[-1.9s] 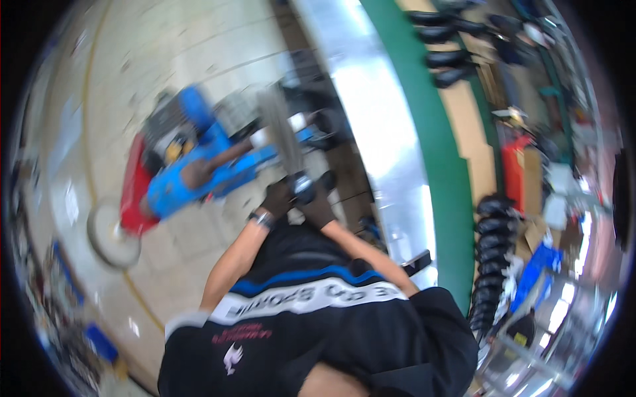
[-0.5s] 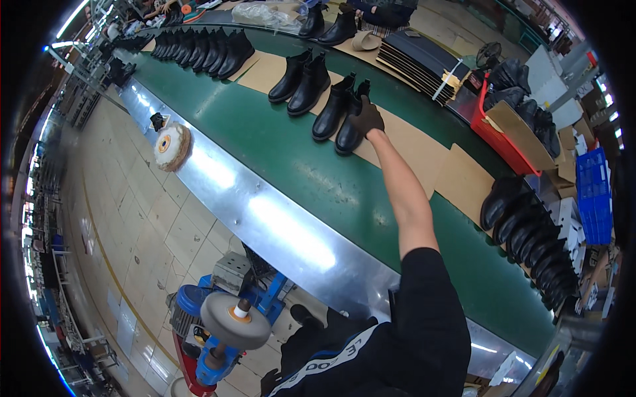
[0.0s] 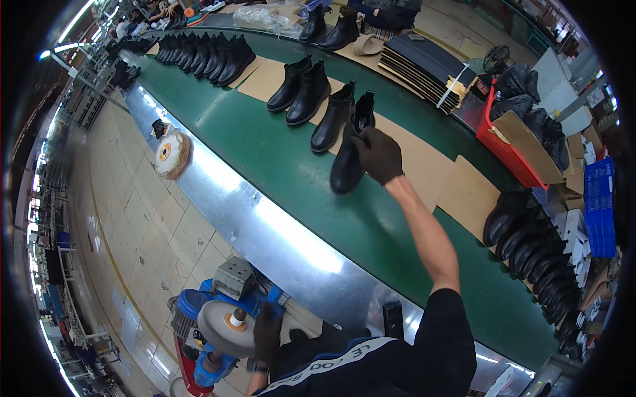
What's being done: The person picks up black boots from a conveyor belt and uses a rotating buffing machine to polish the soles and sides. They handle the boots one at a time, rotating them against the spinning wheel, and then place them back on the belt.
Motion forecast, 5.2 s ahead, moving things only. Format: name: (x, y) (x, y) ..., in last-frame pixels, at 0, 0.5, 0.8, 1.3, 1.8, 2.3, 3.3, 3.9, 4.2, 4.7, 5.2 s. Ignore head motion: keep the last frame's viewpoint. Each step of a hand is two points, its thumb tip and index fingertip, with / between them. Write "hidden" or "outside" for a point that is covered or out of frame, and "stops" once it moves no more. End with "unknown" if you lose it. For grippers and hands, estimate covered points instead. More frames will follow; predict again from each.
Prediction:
black ankle boot: (353, 147) (264, 316) (277, 316) (286, 362) (272, 374) (264, 367) (254, 369) (258, 368) (264, 358) (272, 377) (269, 361)
left hand: (282, 319)/(272, 304) (265, 299)/(249, 277) (230, 295)/(244, 275) (267, 329)/(278, 324) (273, 340)/(284, 334) (262, 327)/(269, 319) (268, 328)/(277, 324) (268, 330)/(272, 320) (272, 313)/(276, 304) (256, 338)/(273, 328) (269, 326)/(274, 319)
right hand: (356, 141)/(363, 139) (352, 275)/(358, 257) (321, 328)/(332, 286) (313, 369)/(311, 352) (307, 367)/(306, 364) (305, 349)/(303, 346) (284, 365)/(263, 351) (297, 370)/(295, 360) (282, 343)/(279, 341) (343, 370)/(339, 356) (309, 359)/(307, 351)

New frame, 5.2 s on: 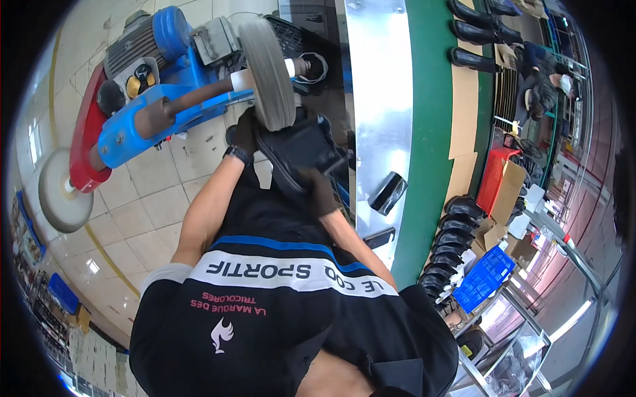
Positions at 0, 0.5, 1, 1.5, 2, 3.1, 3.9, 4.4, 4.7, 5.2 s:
black ankle boot: (301, 154) (303, 152) (299, 148) (299, 135) (306, 141) (320, 167) (319, 170) (270, 157) (291, 146) (302, 142)
left hand: (269, 110)/(283, 106) (280, 115)/(281, 105) (264, 100)/(277, 100) (273, 112)/(278, 107) (264, 102)/(275, 101) (269, 114)/(283, 120) (282, 118)/(292, 118) (248, 117)/(262, 115) (273, 142)/(267, 110) (252, 111)/(257, 115)
right hand: (304, 180)/(303, 169) (303, 154)/(291, 149) (282, 162)/(283, 151) (302, 123)/(282, 120) (314, 135)/(293, 133) (334, 192)/(324, 176) (333, 190)/(326, 182) (285, 185)/(291, 147) (312, 176)/(310, 140) (320, 148)/(309, 146)

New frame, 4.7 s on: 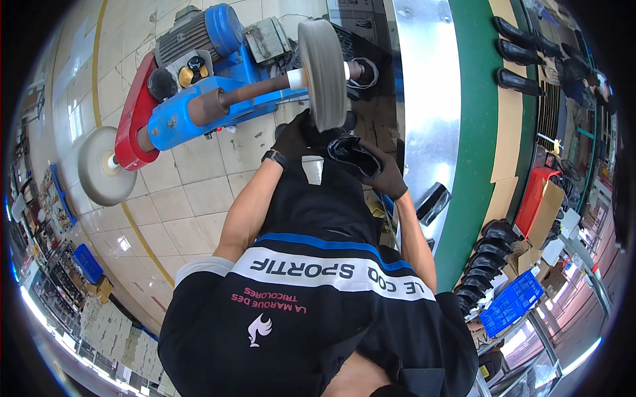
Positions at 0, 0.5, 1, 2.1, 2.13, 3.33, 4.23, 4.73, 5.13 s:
black ankle boot: (340, 147) (352, 144) (331, 142) (328, 158) (326, 157) (350, 145) (369, 169) (334, 148) (342, 170)
left hand: (323, 142)/(317, 111) (303, 111)/(307, 115) (307, 117)/(306, 104) (277, 131)/(280, 135) (284, 137)/(284, 132) (314, 118)/(336, 121) (346, 128)/(362, 126) (312, 104)/(328, 113) (317, 123)/(324, 128)
right hand: (359, 177)/(359, 142) (368, 150)/(358, 148) (366, 141)/(352, 141) (349, 153)/(341, 143) (346, 151)/(339, 142) (353, 176)/(369, 142) (369, 192)/(370, 174) (329, 141)/(316, 149) (331, 179)/(315, 181)

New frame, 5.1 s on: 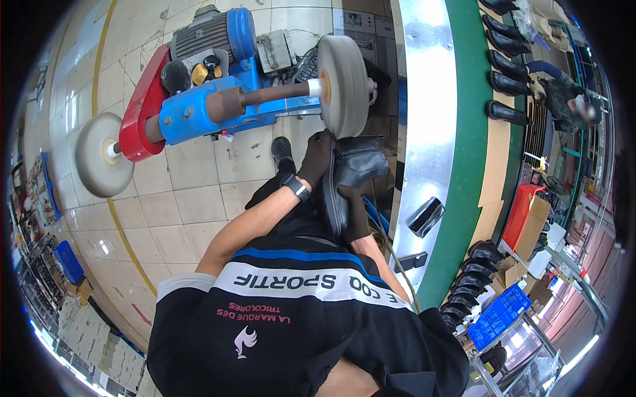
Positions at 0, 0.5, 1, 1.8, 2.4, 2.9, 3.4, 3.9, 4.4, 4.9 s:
black ankle boot: (352, 177) (350, 180) (347, 174) (486, 203) (505, 226) (490, 238) stops
black ankle boot: (508, 112) (508, 112) (508, 112) (508, 112) (508, 112) (508, 112) (504, 117) (505, 123) (516, 174) (429, 176)
left hand: (326, 133)/(330, 139) (326, 146)/(308, 133) (315, 151)/(314, 137) (474, 156)/(475, 168) (487, 171)/(484, 162) (343, 149)/(349, 136) (344, 147)/(346, 140) (424, 150)/(429, 137) (466, 133)/(465, 146) (362, 135)/(379, 138)
right hand: (341, 186)/(323, 187) (347, 208)/(326, 195) (339, 201)/(324, 198) (477, 217)/(477, 202) (494, 215)/(491, 218) (486, 230)/(483, 242) (489, 109)/(496, 128) (496, 119)/(500, 125) (502, 194)/(528, 162) (439, 206)/(428, 185)

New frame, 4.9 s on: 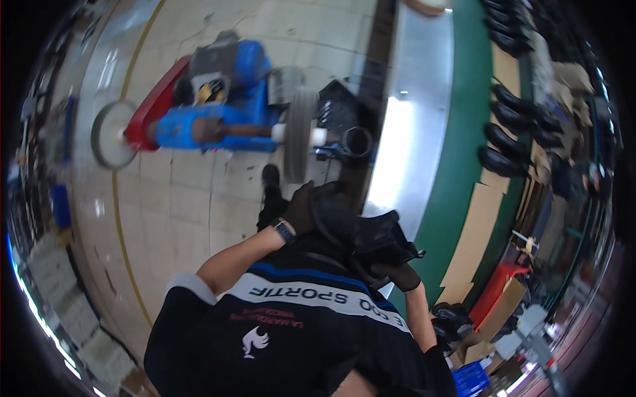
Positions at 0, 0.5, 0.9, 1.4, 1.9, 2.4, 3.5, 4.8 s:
black ankle boot: (363, 236) (329, 234) (307, 207) (272, 224) (288, 214) (305, 202) (311, 203) (304, 203)
left hand: (318, 183)/(338, 189) (290, 171)/(315, 179) (300, 139)/(324, 149) (290, 162)/(313, 176) (297, 163)/(315, 170) (290, 150)/(303, 156) (298, 161)/(306, 161) (278, 168)/(282, 161)
right hand: (375, 268)/(372, 244) (340, 251)/(331, 241) (307, 213)/(307, 204) (279, 252)/(289, 214) (284, 240)/(300, 211) (315, 204)/(302, 198) (317, 202)/(310, 197) (309, 225)/(316, 214)

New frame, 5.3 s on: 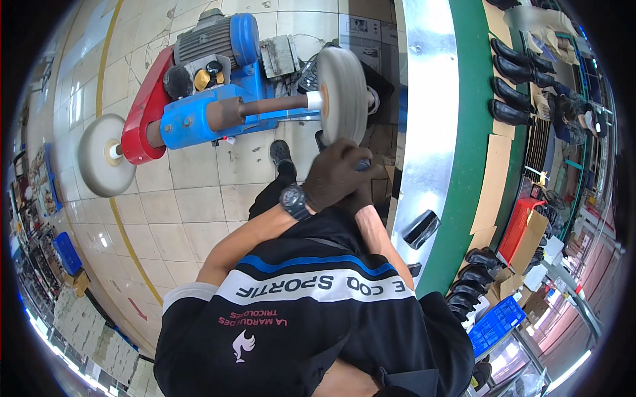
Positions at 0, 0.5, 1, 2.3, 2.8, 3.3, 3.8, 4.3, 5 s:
black ankle boot: (350, 165) (329, 167) (329, 170) (335, 186) (350, 195) (345, 188) (344, 175) (330, 153) (439, 204)
left hand: (367, 171)/(367, 162) (359, 224)/(361, 218) (305, 130)/(318, 138) (315, 157)/(315, 152) (332, 147)/(343, 150) (325, 171)/(334, 161) (327, 160)/(334, 146) (312, 140)/(318, 139) (434, 167)/(435, 165)
right hand: (353, 166)/(340, 165) (354, 165)/(346, 178) (335, 159)/(323, 155) (330, 221)/(356, 180) (358, 210)/(357, 190) (375, 196)/(347, 188) (370, 177)/(342, 169) (347, 158)/(334, 149) (456, 220)/(449, 218)

